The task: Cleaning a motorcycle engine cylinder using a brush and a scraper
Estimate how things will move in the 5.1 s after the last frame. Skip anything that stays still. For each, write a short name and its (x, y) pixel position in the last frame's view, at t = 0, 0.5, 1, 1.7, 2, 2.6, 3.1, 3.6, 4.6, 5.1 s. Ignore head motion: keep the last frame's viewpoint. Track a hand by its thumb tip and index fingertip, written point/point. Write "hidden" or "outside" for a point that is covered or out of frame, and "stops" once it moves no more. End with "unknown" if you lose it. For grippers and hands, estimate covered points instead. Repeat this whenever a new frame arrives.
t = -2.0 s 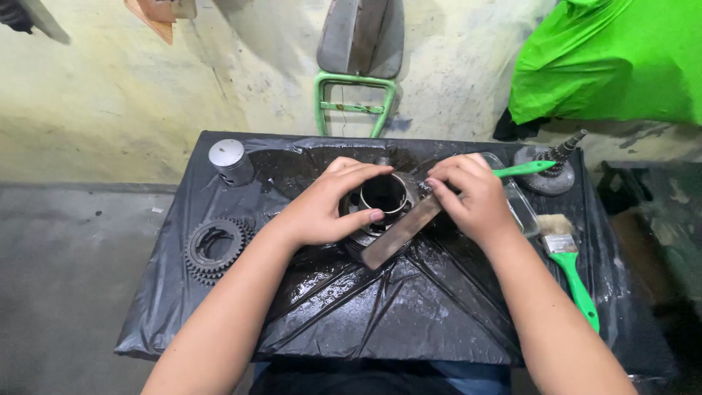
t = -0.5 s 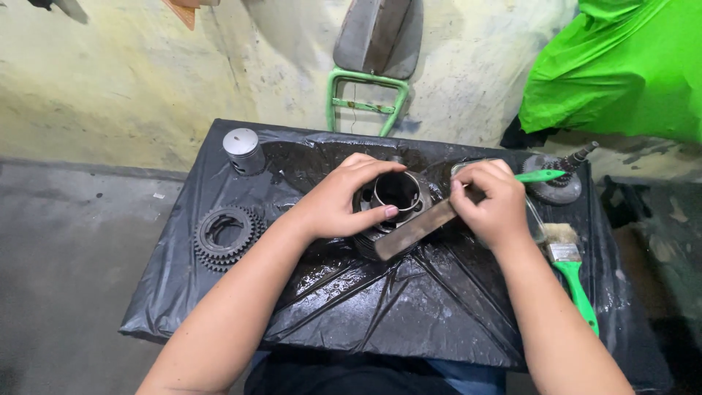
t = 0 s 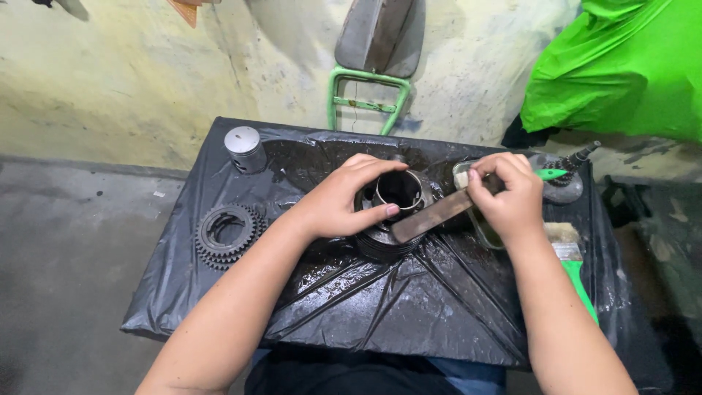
flat metal file scraper: (450, 205) (453, 204) (454, 206) (455, 206) (426, 220) (431, 217) (418, 232) (426, 223) (451, 204) (449, 206)
right hand: (469, 171)/(477, 180) (472, 169)/(480, 179) (472, 171)/(481, 178) (476, 170)/(484, 179) (447, 179)/(455, 187) (449, 178)/(456, 185) (432, 190)/(440, 195) (444, 182)/(451, 189) (472, 171)/(478, 178) (468, 172)/(476, 180)

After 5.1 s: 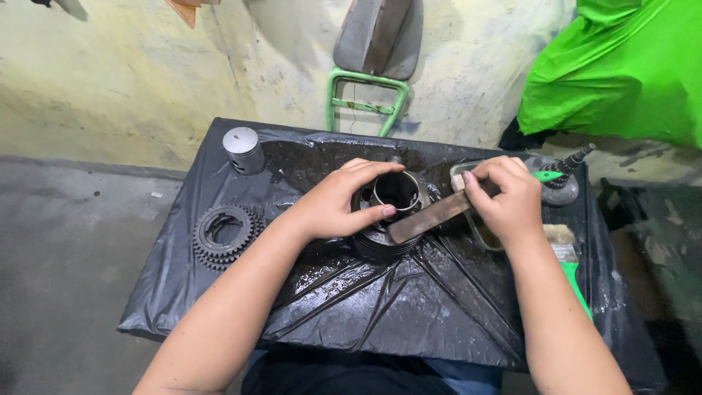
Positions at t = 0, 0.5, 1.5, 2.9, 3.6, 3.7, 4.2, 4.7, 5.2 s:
flat metal file scraper: (446, 207) (451, 206) (426, 218) (448, 211) (423, 228) (425, 226) (417, 229) (439, 215) (460, 205)
left hand: (392, 211)/(401, 166) (393, 211)/(402, 167) (393, 210)/(402, 166) (394, 213)/(402, 168) (406, 218)/(404, 168) stops
right hand: (466, 174)/(474, 182) (468, 174)/(476, 181) (446, 178)/(452, 188) (466, 177)/(474, 185) (441, 187)/(452, 193) (440, 188)/(451, 193) (437, 188)/(448, 195) (456, 180)/(466, 186) (477, 171)/(487, 180)

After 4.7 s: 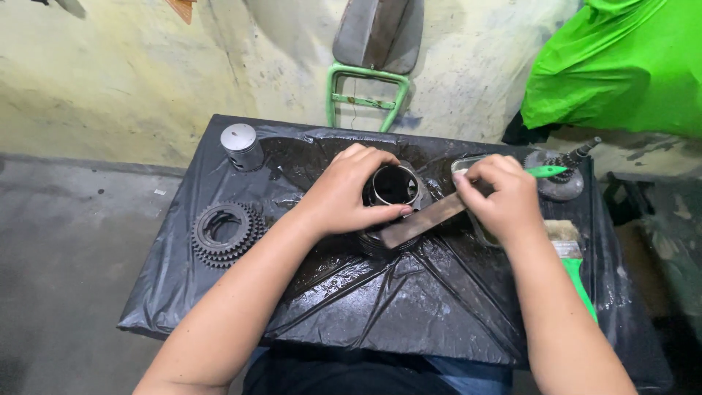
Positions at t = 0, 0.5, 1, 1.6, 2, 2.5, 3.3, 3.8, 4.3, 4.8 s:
flat metal file scraper: (439, 212) (461, 201) (460, 204) (465, 151) (436, 161) (390, 187) (338, 137) (348, 147) (355, 157) (357, 157)
green-handled paintbrush: (530, 172) (530, 172) (530, 172) (530, 172) (530, 172) (530, 172) (511, 172) (500, 161) (512, 165) (505, 170)
left hand: (406, 213)/(399, 164) (405, 212)/(400, 165) (398, 216)/(402, 169) (397, 218)/(398, 166) (390, 181)/(393, 165) (395, 210)/(408, 176) (336, 143)/(345, 126) (347, 152)/(351, 133) (355, 162)/(360, 142) (356, 165)/(361, 148)
right hand: (456, 176)/(466, 182) (478, 166)/(488, 175) (480, 169)/(487, 182) (479, 169)/(463, 172) (456, 184)/(433, 182) (423, 213)/(406, 235) (524, 165)/(568, 160) (504, 157)/(529, 130) (510, 153)/(523, 154) (505, 152)/(513, 155)

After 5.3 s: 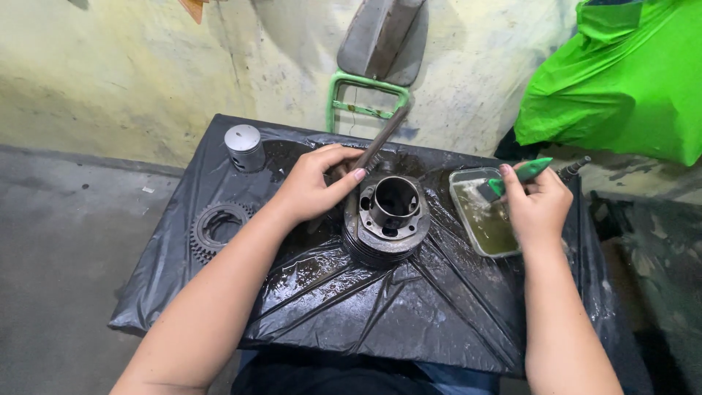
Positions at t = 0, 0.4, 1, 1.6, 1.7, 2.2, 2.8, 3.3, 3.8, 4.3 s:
right hand: (505, 167)/(512, 173) (512, 165)/(520, 169) (520, 164)/(523, 169) (507, 167)/(508, 171) (503, 169)/(500, 175) (499, 171)/(494, 179) (512, 169)/(512, 177) (517, 170)/(514, 179) (526, 164)/(524, 169) (505, 171)/(508, 175)

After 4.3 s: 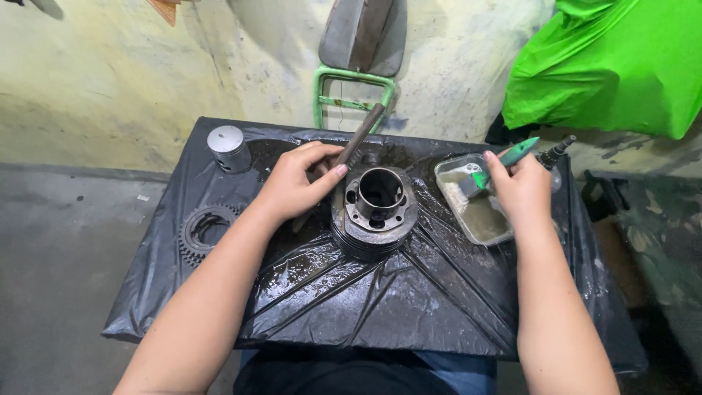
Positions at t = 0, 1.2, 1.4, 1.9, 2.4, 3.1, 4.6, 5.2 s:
flat metal file scraper: (342, 161) (345, 161) (344, 161) (343, 161) (344, 161) (342, 154) (343, 157) (337, 147)
green-handled paintbrush: (491, 173) (507, 171) (509, 164) (476, 182) (457, 164) (469, 183) (473, 213) (410, 227)
left hand: (343, 168)/(345, 151) (346, 172)/(348, 155) (345, 171)/(348, 155) (344, 169)/(347, 151) (345, 170)/(348, 153) (341, 163)/(344, 145) (342, 164)/(344, 146) (338, 156)/(339, 138)
right hand: (493, 156)/(496, 160) (516, 147)/(516, 162) (522, 141)/(511, 151) (500, 154)/(477, 172) (473, 156)/(456, 154) (486, 156)/(467, 172) (485, 187)/(471, 206) (420, 224)/(410, 225)

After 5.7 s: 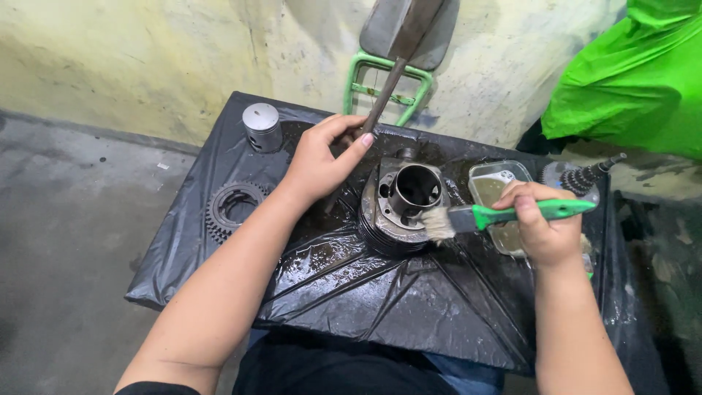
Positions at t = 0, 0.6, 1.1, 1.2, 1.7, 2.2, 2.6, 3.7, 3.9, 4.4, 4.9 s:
flat metal file scraper: (366, 132) (357, 121) (354, 120) (355, 119) (351, 116) (353, 120) (355, 122) (360, 123) (357, 121) (342, 112) (338, 105)
green-handled paintbrush: (497, 216) (447, 169) (386, 184) (385, 190) (378, 203) (386, 217) (494, 221) (450, 207) (455, 204) (405, 137) (373, 178)
left hand: (368, 140)/(370, 123) (360, 128)/(359, 105) (358, 127)/(355, 105) (359, 127)/(356, 105) (354, 124)/(351, 103) (357, 128)/(354, 107) (359, 130)/(359, 112) (362, 133)/(362, 114) (361, 131)/(360, 113) (344, 118)/(341, 105) (338, 111)/(336, 98)
right hand: (517, 197)/(498, 207) (452, 173)/(447, 163) (382, 185)/(380, 181) (376, 189)/(378, 188) (363, 211)/(375, 212) (370, 231)/(382, 228) (493, 221)/(492, 227) (459, 202)/(458, 204) (460, 191)/(464, 205) (401, 114)/(403, 125) (364, 172)/(376, 180)

